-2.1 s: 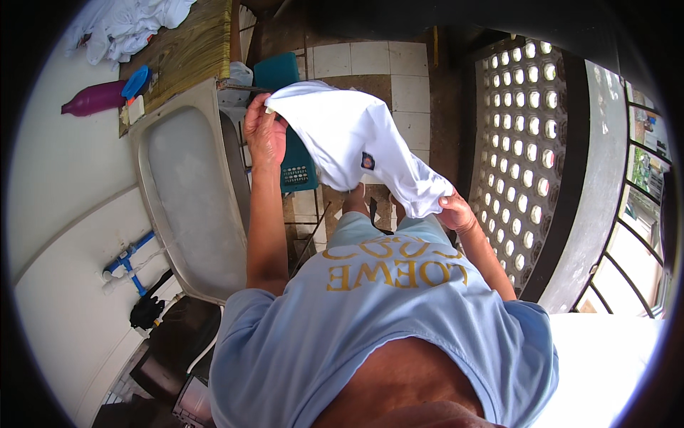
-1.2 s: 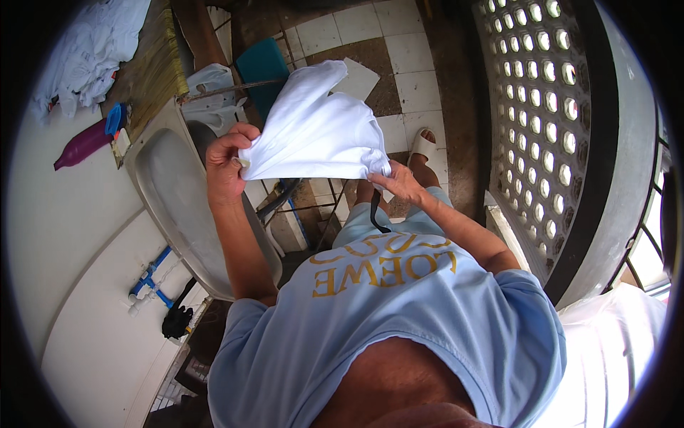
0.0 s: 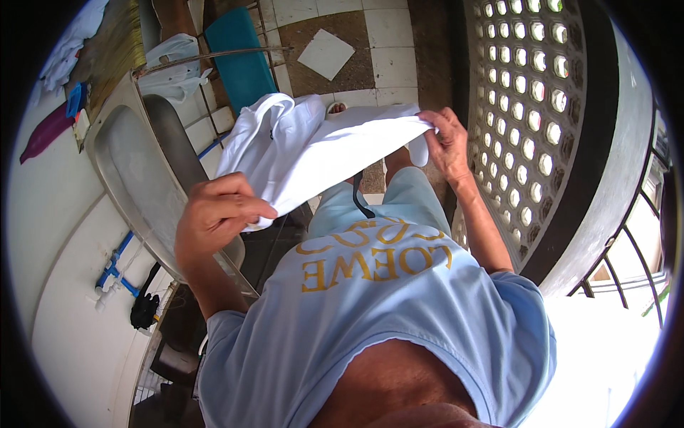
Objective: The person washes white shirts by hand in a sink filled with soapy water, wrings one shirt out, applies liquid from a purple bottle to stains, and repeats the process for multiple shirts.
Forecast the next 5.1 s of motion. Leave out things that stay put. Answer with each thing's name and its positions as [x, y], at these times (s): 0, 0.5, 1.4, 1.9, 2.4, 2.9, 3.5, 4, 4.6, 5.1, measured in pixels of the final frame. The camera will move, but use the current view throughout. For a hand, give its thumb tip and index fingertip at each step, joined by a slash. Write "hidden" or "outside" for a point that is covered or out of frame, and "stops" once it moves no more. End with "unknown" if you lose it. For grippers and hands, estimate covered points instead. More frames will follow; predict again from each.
white shirt with small dark patch: [310, 150] [378, 135] [113, 329] [187, 211] [205, 214] [183, 210] [177, 221] [176, 220] [181, 224] [191, 235]
purple bottle: [46, 133] [46, 133] [46, 133] [46, 133] [46, 133] [46, 133] [46, 128] [46, 129] [84, 202] [150, 226]
left hand: [256, 216]/[272, 210] [310, 189]/[325, 183] [96, 376]/[84, 372] [163, 215]/[157, 214] [183, 188]/[179, 188] [165, 216]/[164, 206] [176, 223]/[173, 222] [184, 220]/[172, 222] [182, 230]/[175, 231] [182, 245]/[178, 251]
right hand: [431, 129]/[423, 116] [445, 104]/[437, 98] unknown

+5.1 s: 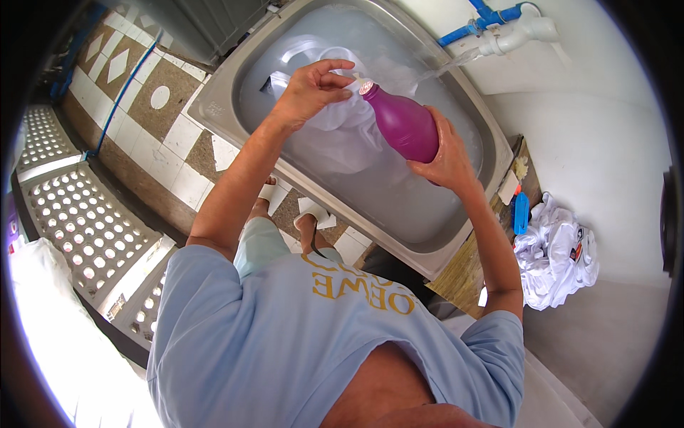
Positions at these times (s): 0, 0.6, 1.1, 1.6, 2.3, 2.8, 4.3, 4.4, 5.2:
white shirt with small dark patch: [337, 118] [338, 121] [339, 126] [339, 128] [337, 116] [332, 93] [319, 84] [316, 87] [344, 78]
purple bottle: [406, 125] [405, 120] [409, 120] [411, 123] [396, 117] [562, 176] [558, 187] stops
left hand: [348, 94]/[353, 68] [348, 93]/[346, 66] [350, 95]/[349, 67] [351, 98]/[350, 70] [343, 88]/[348, 62] [283, 44]/[293, 20] [258, 83]/[281, 61] [253, 83]/[281, 63] [400, 133]/[415, 128]
right hand: [415, 156]/[429, 106] [420, 150]/[427, 100] [426, 150]/[430, 101] [428, 154]/[431, 104] [399, 154]/[427, 106] [547, 172]/[563, 174] [329, 126]/[348, 97] [335, 128]/[342, 100] [593, 265]/[601, 273]

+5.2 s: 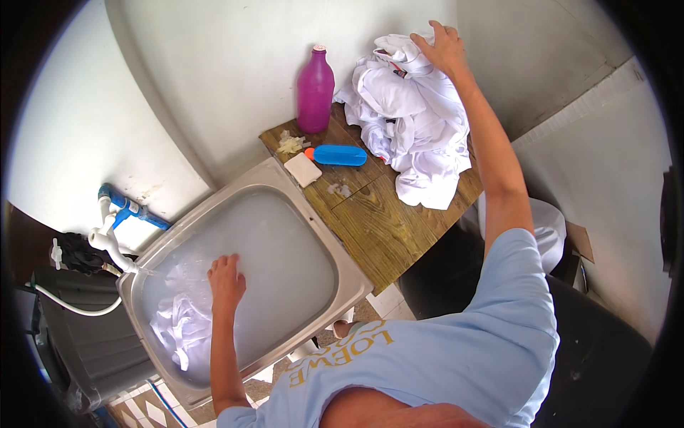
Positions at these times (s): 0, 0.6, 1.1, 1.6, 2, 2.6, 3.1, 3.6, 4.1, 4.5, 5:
white Dickies logo T-shirt: [404, 73] [438, 47] [463, 54] [498, 180] [478, 284] [512, 304] [477, 304] [459, 324] [455, 321] [445, 359] [476, 320]
left hand: [236, 277]/[233, 263] [251, 263]/[251, 265] [251, 263]/[252, 267] [294, 252]/[292, 248] [468, 281]/[469, 241] [556, 277]/[548, 245] [525, 265]/[528, 256] [509, 292]/[521, 290] [482, 276]/[488, 265] [460, 291]/[447, 249] [425, 316]/[426, 312]
right hand: [413, 39]/[427, 24] outside unknown

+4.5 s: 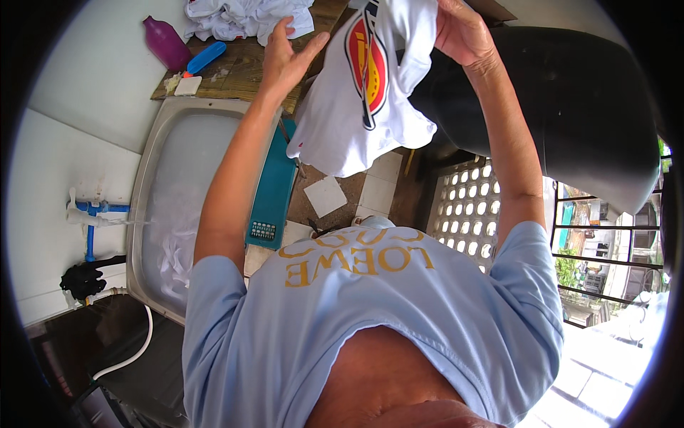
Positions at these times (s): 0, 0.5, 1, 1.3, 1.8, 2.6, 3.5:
white Dickies logo T-shirt: [363, 91] [395, 65] [353, 97] [358, 105] [363, 108] [362, 99] [363, 142]
left hand: [327, 37]/[304, 28] [335, 87]/[339, 88] [303, 69]/[308, 77] [290, 83]/[295, 84] [272, 82]/[274, 73] [298, 110]/[292, 104] [336, 90]/[336, 112]
right hand: outside [487, 18]/[435, 8] [458, 63]/[404, 62] [468, 58]/[412, 52] [462, 55]/[423, 52] [413, 94]/[416, 76] [424, 85]/[392, 78]

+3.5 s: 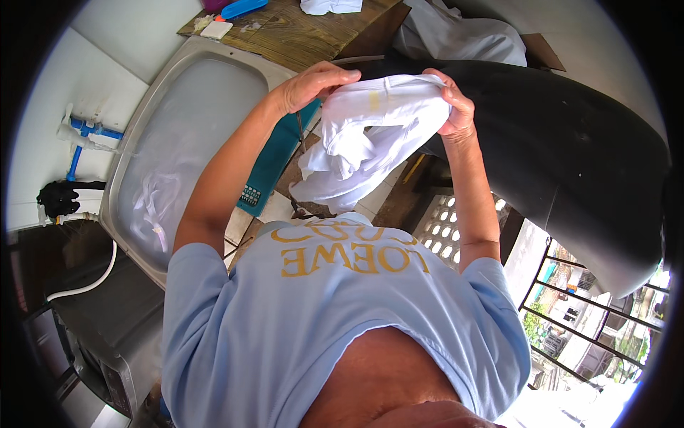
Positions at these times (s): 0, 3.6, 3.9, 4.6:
white Dickies logo T-shirt: [369, 134] [212, 47] [173, 96] [209, 131]
right hand: [450, 96]/[419, 79] outside [168, 59]/[162, 55] [203, 136]/[190, 117]

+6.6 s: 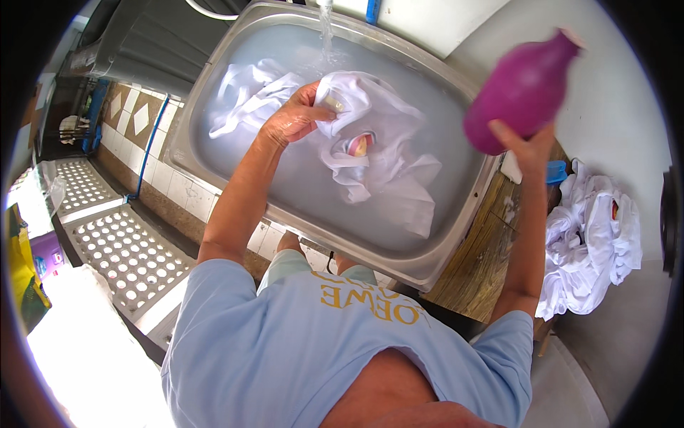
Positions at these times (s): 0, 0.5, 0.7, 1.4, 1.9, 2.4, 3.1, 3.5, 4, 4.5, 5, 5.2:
white Dickies logo T-shirt: [369, 144] [338, 146] [340, 146] [345, 146] [347, 147] [339, 143] [320, 119] [313, 125] [271, 110] [284, 107] [291, 110] [291, 110]
purple bottle: [522, 93] [369, 119] [368, 116] [371, 111] [371, 109] [379, 127] [590, 136] [583, 145] stops
left hand: [333, 115]/[347, 87] [292, 121]/[309, 96] [296, 121]/[313, 95] [299, 119]/[317, 95] [304, 115]/[321, 93] [295, 106]/[310, 82] [226, 88]/[231, 63] [235, 99]/[235, 73] [168, 66]/[171, 40] [239, 84]/[249, 68] [358, 60]/[361, 57] [368, 64]/[364, 66]
right hand: [495, 121]/[527, 84] [386, 149]/[383, 90] [388, 144]/[378, 85] [398, 139]/[383, 78] [400, 136]/[385, 75] [397, 158]/[399, 98] [576, 121]/[602, 132] [569, 128]/[596, 152] [503, 134]/[549, 127] [297, 124]/[311, 93] [374, 64]/[372, 63] outside

